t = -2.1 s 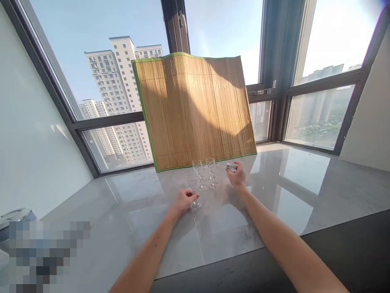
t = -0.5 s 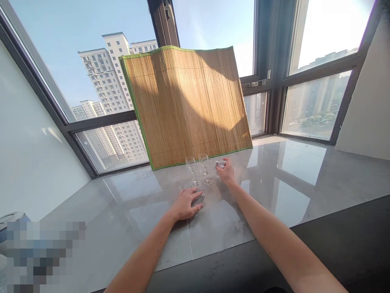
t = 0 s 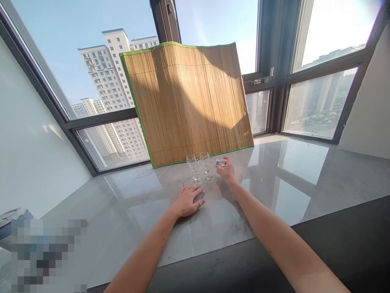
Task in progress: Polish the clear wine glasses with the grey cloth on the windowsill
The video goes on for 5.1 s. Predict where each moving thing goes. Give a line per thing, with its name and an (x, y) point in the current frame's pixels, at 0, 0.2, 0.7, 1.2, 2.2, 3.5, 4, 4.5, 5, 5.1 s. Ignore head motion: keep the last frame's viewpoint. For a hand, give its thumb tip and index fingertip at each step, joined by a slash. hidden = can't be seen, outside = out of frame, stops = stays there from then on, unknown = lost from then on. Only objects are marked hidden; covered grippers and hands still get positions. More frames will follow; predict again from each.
grey cloth: (221, 163) (221, 163) (220, 163) (221, 165) (220, 165) (217, 166) (213, 170) (199, 180) (201, 177) (201, 177)
clear wine glass: (199, 175) (199, 175) (198, 175) (192, 173) (163, 174) (163, 170) stops
clear wine glass: (207, 169) (207, 169) (207, 169) (207, 169) (207, 169) (207, 169) (207, 169) (192, 179) (168, 183) (164, 181)
left hand: (203, 201)/(204, 189) (204, 200)/(204, 188) (204, 201)/(205, 189) (197, 193)/(198, 184) (173, 186)/(172, 184) (174, 195)/(174, 189) (167, 193)/(166, 196) (188, 205)/(193, 194) (181, 205)/(185, 196) (176, 207)/(179, 197)
right hand: (218, 166)/(223, 158) (218, 166)/(223, 158) (217, 165)/(222, 158) (218, 166)/(223, 159) (216, 167)/(221, 160) (215, 169)/(218, 161) (211, 173)/(212, 168) (196, 184)/(196, 176) (198, 182)/(198, 174) (199, 182)/(198, 174)

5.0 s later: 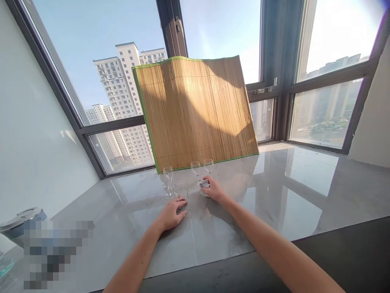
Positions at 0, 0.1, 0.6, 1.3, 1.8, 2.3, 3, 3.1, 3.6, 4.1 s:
grey cloth: (205, 184) (205, 184) (197, 186) (183, 187) (203, 183) (195, 187) (184, 196) (186, 197) (189, 198) (199, 180)
clear wine glass: (196, 172) (196, 172) (195, 172) (178, 174) stops
clear wine glass: (209, 168) (209, 168) (209, 168) (209, 168) (209, 170) (192, 175) (173, 185) (172, 185) (174, 181) (174, 181)
clear wine glass: (172, 189) (169, 187) (164, 187) (163, 187) (163, 187) (163, 187) (163, 187) (163, 187) (164, 190) (190, 180)
left hand: (185, 212)/(189, 202) (180, 213)/(183, 203) (172, 214)/(174, 204) (172, 214)/(174, 203) (172, 213)/(174, 203) (172, 213)/(174, 203) (173, 213)/(174, 203) (172, 211)/(174, 204) (169, 207)/(165, 212) (186, 193)/(186, 185)
right hand: (202, 189)/(202, 181) (203, 189)/(202, 181) (196, 189)/(196, 186) (183, 190)/(183, 188) (203, 184)/(205, 177) (194, 190)/(192, 183) (183, 200)/(178, 190) (185, 200)/(180, 191) (189, 203)/(183, 191) (196, 184)/(201, 172)

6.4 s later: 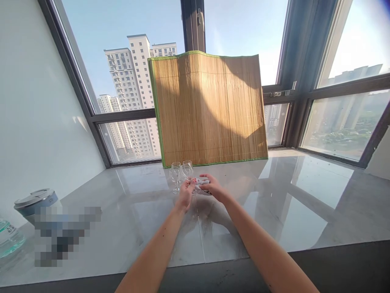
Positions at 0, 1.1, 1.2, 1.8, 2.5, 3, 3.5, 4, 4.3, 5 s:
grey cloth: (203, 183) (203, 189) (204, 188) (214, 180) (217, 179) (218, 179) (215, 178) (208, 177) (206, 177) (209, 181)
clear wine glass: (198, 182) (200, 176) (202, 174) (218, 171) (219, 169) (218, 166) stops
clear wine glass: (175, 178) (175, 178) (175, 178) (175, 178) (175, 178) (176, 179) (183, 180) (188, 179) (196, 181) (199, 181)
left hand: (194, 180)/(196, 180) (200, 195)/(200, 179) (197, 192)/(198, 179) (170, 183)/(169, 180) (178, 183)/(174, 180) (179, 181)/(178, 176) (196, 186)/(196, 179) (195, 183)/(193, 178) (193, 189)/(195, 182) (192, 186)/(194, 181)
right hand: (200, 187)/(200, 177) (203, 188)/(199, 175) (203, 186)/(202, 174) (212, 178)/(220, 168) (214, 179)/(224, 171) (216, 179)/(223, 173) (211, 179)/(218, 173) (204, 178)/(209, 168) (205, 179)/(205, 168) (207, 180)/(206, 168)

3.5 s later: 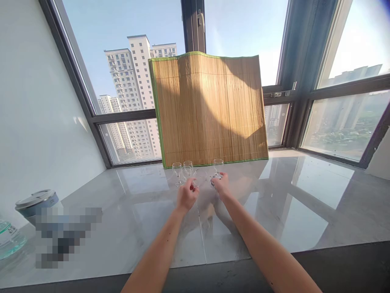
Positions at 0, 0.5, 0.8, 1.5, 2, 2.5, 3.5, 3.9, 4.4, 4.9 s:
grey cloth: (216, 178) (209, 177) (207, 177) (210, 181) (205, 183) (205, 186) (223, 179) (216, 178) (198, 187) (207, 180)
clear wine glass: (188, 175) (188, 175) (188, 175) (188, 175) (188, 175) (188, 175) (187, 177) (187, 178) (193, 187) (197, 184)
clear wine glass: (183, 180) (189, 179) (197, 181) (200, 181) (197, 175) (199, 175) (220, 172) stops
left hand: (197, 187)/(197, 180) (196, 183)/(194, 178) (194, 189)/(196, 182) (193, 187)/(194, 181) (199, 184)/(200, 182) (202, 193)/(202, 181) (193, 184)/(185, 178) (191, 184)/(189, 183) (188, 189)/(191, 189) (187, 188)/(189, 183)
right hand: (212, 180)/(218, 173) (205, 179)/(210, 169) (206, 180)/(206, 168) (208, 180)/(207, 169) (202, 184)/(205, 172) (201, 187)/(203, 176) (220, 181)/(229, 174) (215, 177)/(224, 169) (198, 190)/(196, 175) (207, 183)/(208, 172)

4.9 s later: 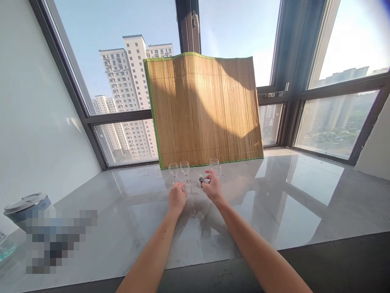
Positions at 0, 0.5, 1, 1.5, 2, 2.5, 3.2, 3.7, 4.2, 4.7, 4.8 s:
grey cloth: (204, 181) (201, 185) (200, 186) (196, 183) (203, 179) (198, 182) (197, 186) (199, 183) (201, 184) (196, 195) (196, 195)
left hand: (184, 189)/(186, 184) (184, 187)/(187, 184) (191, 188)/(193, 184) (189, 188)/(189, 189) (188, 191)/(188, 190) (186, 190)/(186, 194) (181, 187)/(183, 187) (184, 186)/(186, 183) (184, 187)/(186, 186) (191, 189)/(189, 183) (190, 189)/(190, 183)
right hand: (204, 183)/(205, 172) (197, 183)/(200, 172) (199, 182)/(203, 173) (195, 188)/(199, 171) (205, 183)/(204, 170) (197, 184)/(198, 172) (196, 188)/(193, 174) (198, 185)/(196, 173) (200, 180)/(202, 170) (197, 192)/(197, 178) (197, 191)/(197, 178)

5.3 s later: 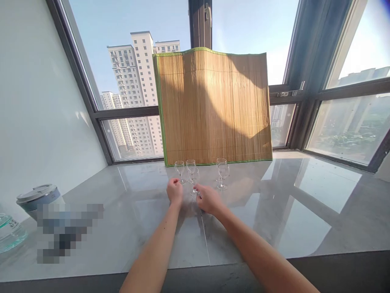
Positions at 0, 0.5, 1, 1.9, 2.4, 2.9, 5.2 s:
grey cloth: (196, 192) (195, 192) hidden hidden hidden (198, 180) (198, 185)
clear wine glass: (180, 170) (180, 171) (177, 173) (177, 175) (190, 181) (193, 182) hidden
clear wine glass: (193, 177) (192, 175) (207, 173) (207, 171) (207, 167) stops
left hand: (177, 185)/(179, 180) (183, 190)/(186, 185) (184, 188)/(184, 187) (181, 183)/(178, 180) (187, 182)/(187, 180) (186, 184)/(189, 185) unknown
right hand: (200, 196)/(194, 191) (200, 196)/(195, 193) (207, 190)/(206, 188) (207, 190)/(206, 190) (204, 185)/(202, 173) (196, 184)/(196, 168) (200, 189)/(195, 179)

